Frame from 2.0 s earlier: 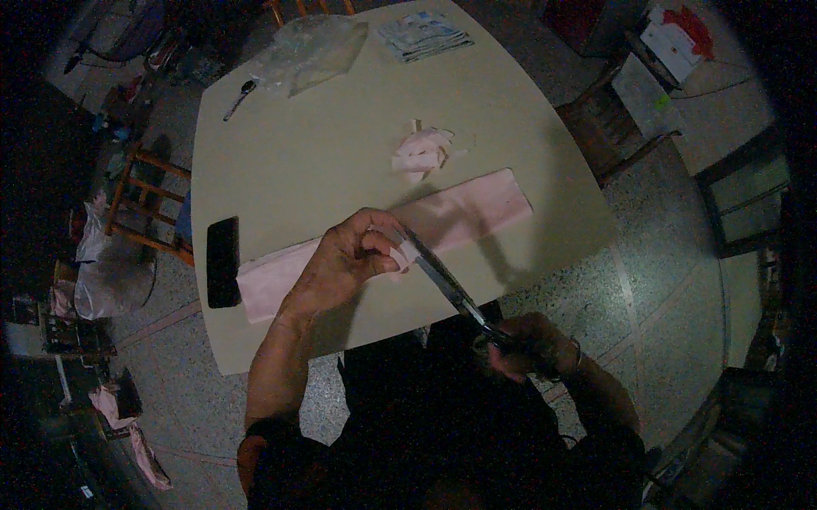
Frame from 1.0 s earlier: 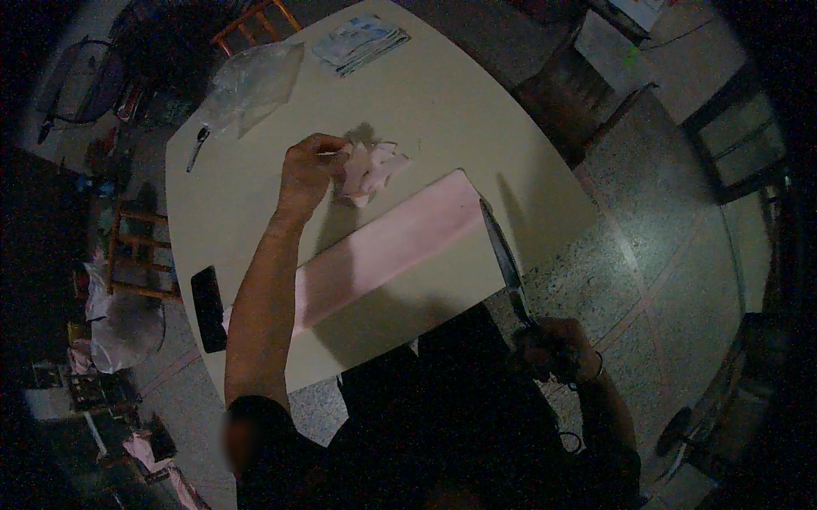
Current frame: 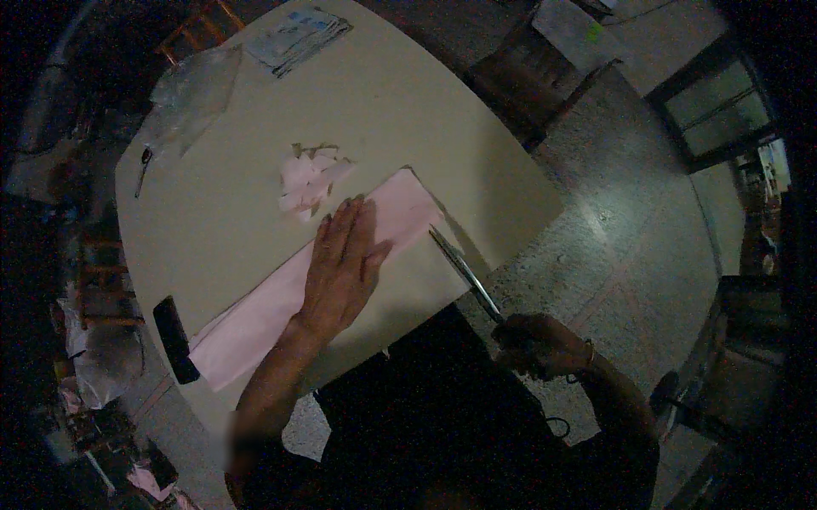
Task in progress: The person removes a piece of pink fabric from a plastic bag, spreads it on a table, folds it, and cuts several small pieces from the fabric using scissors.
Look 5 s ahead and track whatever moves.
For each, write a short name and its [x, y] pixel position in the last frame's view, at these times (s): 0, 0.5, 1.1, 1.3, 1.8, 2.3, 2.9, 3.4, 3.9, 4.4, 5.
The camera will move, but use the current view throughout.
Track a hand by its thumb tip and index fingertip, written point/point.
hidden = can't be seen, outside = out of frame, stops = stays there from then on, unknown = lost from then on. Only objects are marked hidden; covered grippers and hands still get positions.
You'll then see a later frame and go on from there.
large metal scissors with black handles: [488, 305] [467, 277] [470, 280] [469, 274] [454, 251] [454, 256] [502, 269] [504, 258] [496, 254] [407, 222] [382, 188]
small pink fabric piece: hidden hidden hidden hidden hidden [424, 197] [424, 197] [411, 201] [403, 182] [318, 132] [317, 126]
left hand: [377, 250]/[369, 208] [381, 259]/[374, 211] [384, 259]/[372, 214] [385, 259]/[374, 213] [384, 257]/[374, 212] [381, 257]/[372, 214] [382, 219]/[379, 191] [389, 194]/[387, 179] [381, 182]/[385, 173] [308, 144]/[309, 136] [313, 143]/[311, 128]
right hand: [505, 358]/[499, 343] [473, 335]/[485, 326] [479, 329]/[491, 329] [478, 327]/[488, 321] [462, 303]/[476, 297] [466, 305]/[475, 294] [516, 324]/[507, 314] [515, 323]/[518, 312] [501, 318]/[506, 310] [418, 264]/[426, 264] [399, 222]/[403, 233]

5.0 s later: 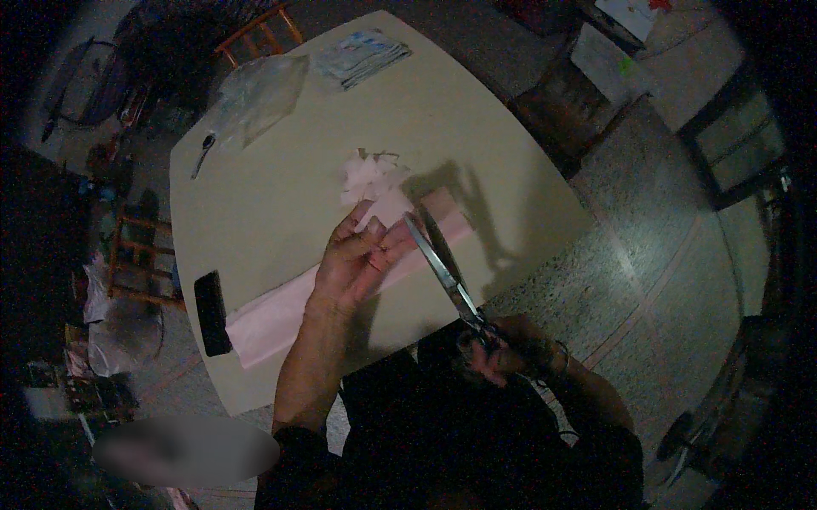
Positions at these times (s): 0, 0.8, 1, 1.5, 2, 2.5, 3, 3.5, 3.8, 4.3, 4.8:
large metal scissors with black handles: [462, 301] [517, 332] [523, 346] [530, 341] [537, 346] [603, 294] [540, 292] [585, 295] [565, 326] [545, 401] [544, 405]
small pink fabric piece: [386, 213] [444, 285] [443, 310] [465, 317] [475, 318] [491, 350] [527, 371] [522, 357] [507, 382] [449, 376] [446, 372]
left hand: [376, 229]/[374, 198] [428, 293]/[423, 279] [434, 314]/[428, 300] [453, 318]/[456, 313] [462, 323]/[456, 321] [472, 354]/[470, 351] [506, 369]/[507, 360] [512, 368]/[497, 327] [500, 368]/[480, 335] [440, 379]/[443, 341] [447, 377]/[446, 345]
right hand: [477, 359]/[477, 362] [533, 394]/[524, 386] [538, 401]/[531, 395] [542, 398]/[541, 390] [546, 395]/[540, 387] [597, 343]/[579, 338] [540, 362]/[548, 341] [546, 365]/[559, 349] [557, 384]/[547, 377] [563, 442]/[567, 437] [563, 440]/[562, 437]

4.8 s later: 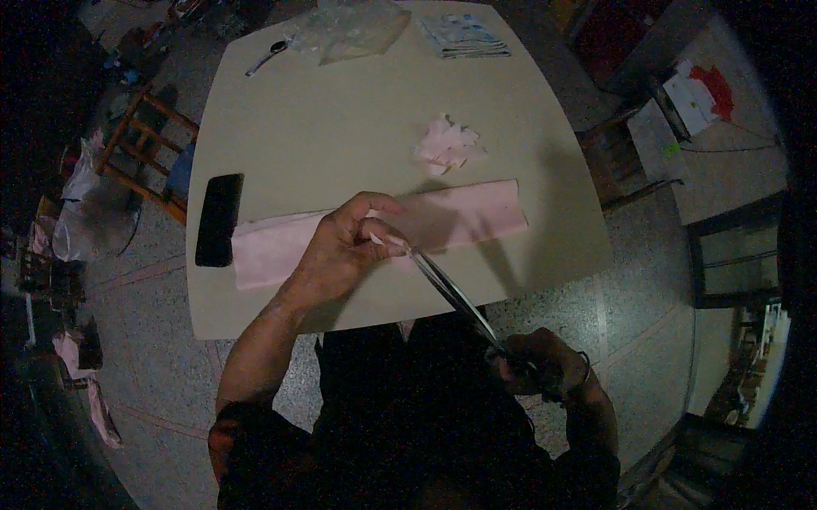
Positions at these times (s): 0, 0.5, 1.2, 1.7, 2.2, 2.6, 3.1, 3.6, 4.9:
large metal scissors with black handles: [480, 325] [475, 328] [488, 311] [534, 284] [543, 295] [528, 309] [540, 314] [522, 296] [530, 264]
small pink fabric piece: [392, 240] [394, 261] [392, 277] [425, 146] [433, 118] [427, 121] [437, 108] stops
left hand: [392, 251]/[396, 215] [377, 259]/[402, 231] [385, 267]/[400, 255] [426, 133]/[429, 126] [432, 103]/[432, 106] [418, 112]/[417, 105] [468, 208]/[482, 180] [466, 222]/[471, 186] [469, 216]/[473, 179]
right hand: [499, 369]/[499, 365] [497, 374]/[495, 366] [500, 361]/[501, 355] [545, 327]/[526, 333] [546, 339]/[540, 344] [535, 369]/[534, 351] [547, 381]/[547, 365] [525, 355]/[526, 342] [526, 304]/[533, 310]

